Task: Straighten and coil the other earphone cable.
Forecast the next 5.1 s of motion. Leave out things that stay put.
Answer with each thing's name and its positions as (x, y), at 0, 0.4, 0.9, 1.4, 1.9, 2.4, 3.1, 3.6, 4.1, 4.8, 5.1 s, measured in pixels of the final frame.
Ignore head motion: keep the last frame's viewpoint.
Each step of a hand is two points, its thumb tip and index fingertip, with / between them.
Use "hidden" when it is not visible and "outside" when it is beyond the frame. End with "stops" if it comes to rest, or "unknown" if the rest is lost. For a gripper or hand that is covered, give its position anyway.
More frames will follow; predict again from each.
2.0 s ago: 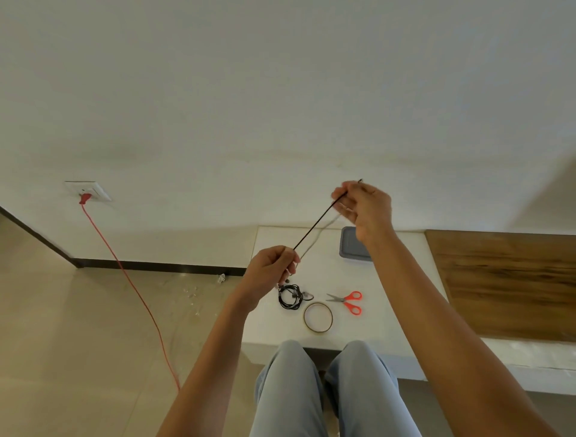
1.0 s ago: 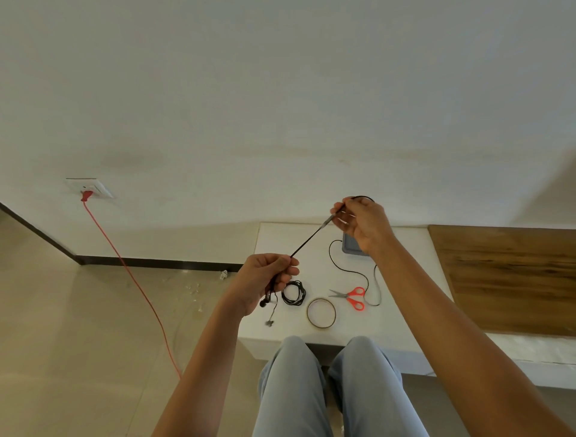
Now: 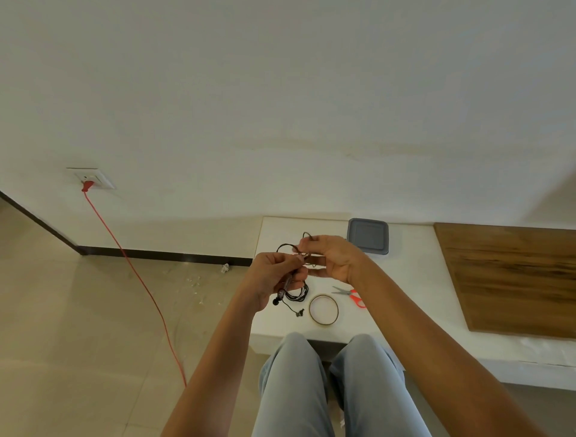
black wired earphones: (290, 268) (303, 272) (321, 255) (323, 255) (323, 252) (321, 257) (317, 259) (315, 242) (312, 261) (322, 257) (315, 228)
left hand: (302, 259)/(305, 267) (309, 254)/(313, 259) (309, 271)/(318, 276) (303, 283)/(313, 275) (303, 287)/(311, 301) (306, 254)/(303, 239) (302, 240)/(302, 257) (279, 248)/(275, 271) (300, 231)/(303, 254) (296, 230)/(301, 251) (290, 227)/(299, 248)
right hand: (296, 251)/(298, 247) (308, 236)/(322, 263) (334, 223)/(327, 223) (339, 214)/(341, 217) (336, 213)/(338, 213) (316, 246)/(309, 256) (348, 261)/(335, 249) (367, 227)/(353, 226) (310, 247)/(301, 240) (321, 234)/(312, 210) (331, 222)/(320, 221)

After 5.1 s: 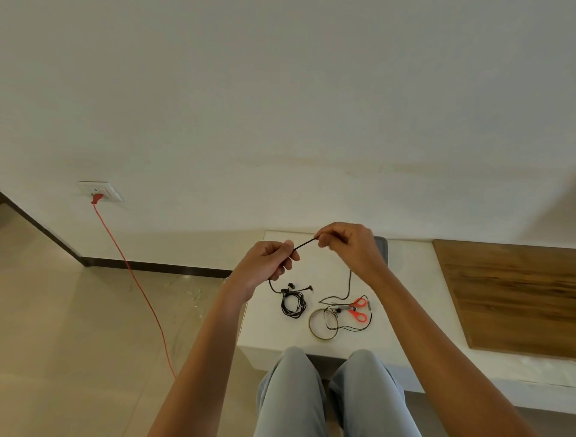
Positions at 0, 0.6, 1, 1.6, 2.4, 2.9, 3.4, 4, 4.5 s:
black wired earphones: (315, 241) (321, 255) (334, 242) (301, 260) (300, 251) (291, 253) (309, 261) (301, 238) (318, 258)
left hand: (291, 240)/(299, 260) (301, 241)/(312, 259) (306, 251)/(315, 261) (299, 230)/(309, 242) (299, 229)/(311, 232) (290, 222)/(299, 228) (309, 252)/(324, 259) (303, 221)/(318, 223) (317, 242)/(338, 251)
right hand: (331, 236)/(319, 235) (326, 236)/(316, 235) (348, 221)/(341, 224) (303, 266)/(306, 279) (309, 244)/(303, 261) (295, 262)/(298, 289) (321, 209)/(320, 223) (309, 260)/(310, 285) (326, 210)/(326, 218)

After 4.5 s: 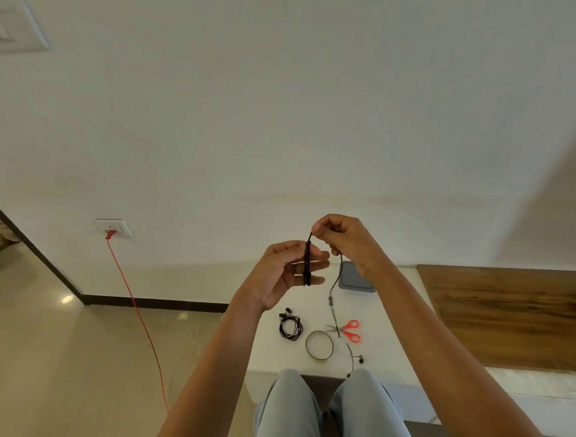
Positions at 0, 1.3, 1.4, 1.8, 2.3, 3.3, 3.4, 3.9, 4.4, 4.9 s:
black wired earphones: (307, 263) (313, 280) (314, 276) (296, 256) (307, 288) (304, 283) (303, 291) (309, 306) stops
left hand: (306, 250)/(321, 256) (313, 265)/(327, 272) (313, 260)/(327, 264) (290, 241)/(303, 239) (312, 280)/(322, 285) (303, 269)/(315, 276) (307, 276)/(315, 287) (308, 289)/(322, 297) (311, 290)/(311, 302) (306, 284)/(315, 297)
right hand: (312, 226)/(312, 232) (323, 244)/(322, 255) (322, 256)/(317, 264) (312, 284)/(309, 312) (311, 256)/(313, 275) (311, 302)/(309, 309) (309, 292)/(308, 293) (316, 270)/(312, 270) (305, 290)/(301, 282) (310, 288)/(309, 286)

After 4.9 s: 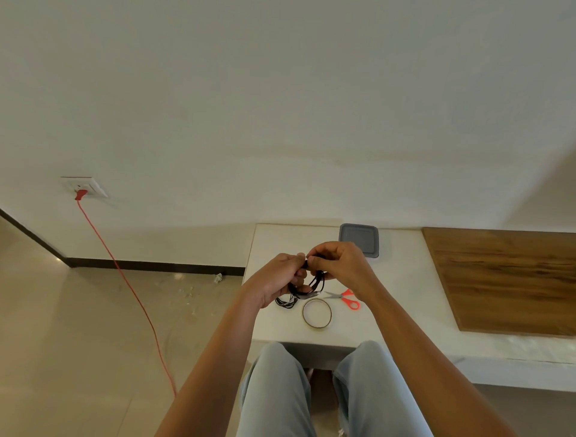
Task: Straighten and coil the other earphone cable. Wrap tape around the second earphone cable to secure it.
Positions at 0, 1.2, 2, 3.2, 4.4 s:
black wired earphones: (307, 280) (278, 289) (291, 260) (291, 255) (305, 266)
roll of tape: (317, 314) (309, 310) (309, 262) (315, 257) (323, 264)
left hand: (305, 256)/(316, 271) (276, 286)/(280, 289) (307, 256)/(297, 263) (305, 244)/(288, 259) (322, 273)/(313, 275)
right hand: (310, 261)/(308, 258) (312, 295)/(309, 292) (311, 262)/(317, 265) (325, 256)/(317, 259) (326, 258)/(314, 260)

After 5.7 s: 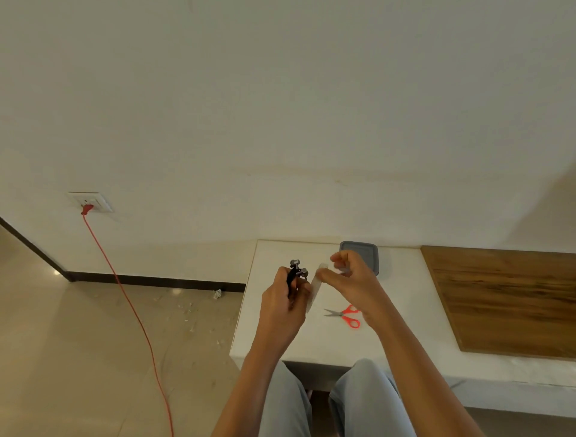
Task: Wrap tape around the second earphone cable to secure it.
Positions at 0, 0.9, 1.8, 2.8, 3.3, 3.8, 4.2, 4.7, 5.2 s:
black wired earphones: (294, 276) (290, 262) (287, 258) (291, 254) stops
roll of tape: (317, 285) (312, 301) (309, 297) (312, 293) stops
left hand: (307, 281)/(301, 283) (294, 269)/(292, 276) (291, 264)/(290, 272) (295, 259)/(293, 268) stops
right hand: (317, 271)/(324, 265) (319, 287)/(308, 293) (319, 281)/(305, 287) (319, 280)/(307, 287) (321, 280)/(309, 287) stops

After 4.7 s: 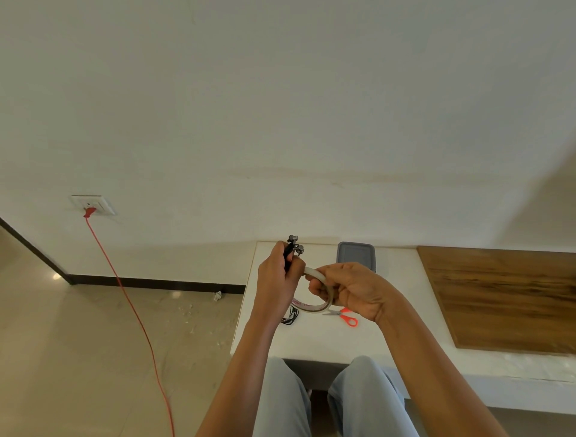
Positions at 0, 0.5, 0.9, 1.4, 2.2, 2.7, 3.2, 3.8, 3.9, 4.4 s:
black wired earphones: (291, 250) (290, 250) (285, 252) (283, 250) (291, 255) (251, 267) (260, 268) stops
roll of tape: (311, 289) (313, 289) (311, 288) (307, 280) (307, 275) (287, 282) (300, 281) (309, 286) (309, 285) (303, 283)
left hand: (295, 256)/(293, 264) (293, 256)/(291, 265) (290, 258)/(291, 266) (286, 255)/(286, 261) (299, 259)/(291, 263) (258, 269)/(261, 278) (268, 270)/(271, 280) (274, 271)/(276, 281) (273, 269)/(276, 280) (270, 270)/(272, 280)
right hand: (321, 277)/(307, 279) (322, 275)/(308, 280) (322, 271)/(310, 276) (324, 264)/(322, 265) (318, 268)/(321, 273) (350, 260)/(349, 267) (327, 254)/(322, 260) (328, 253)/(319, 259) (332, 252)/(320, 258) (333, 253)/(321, 253)

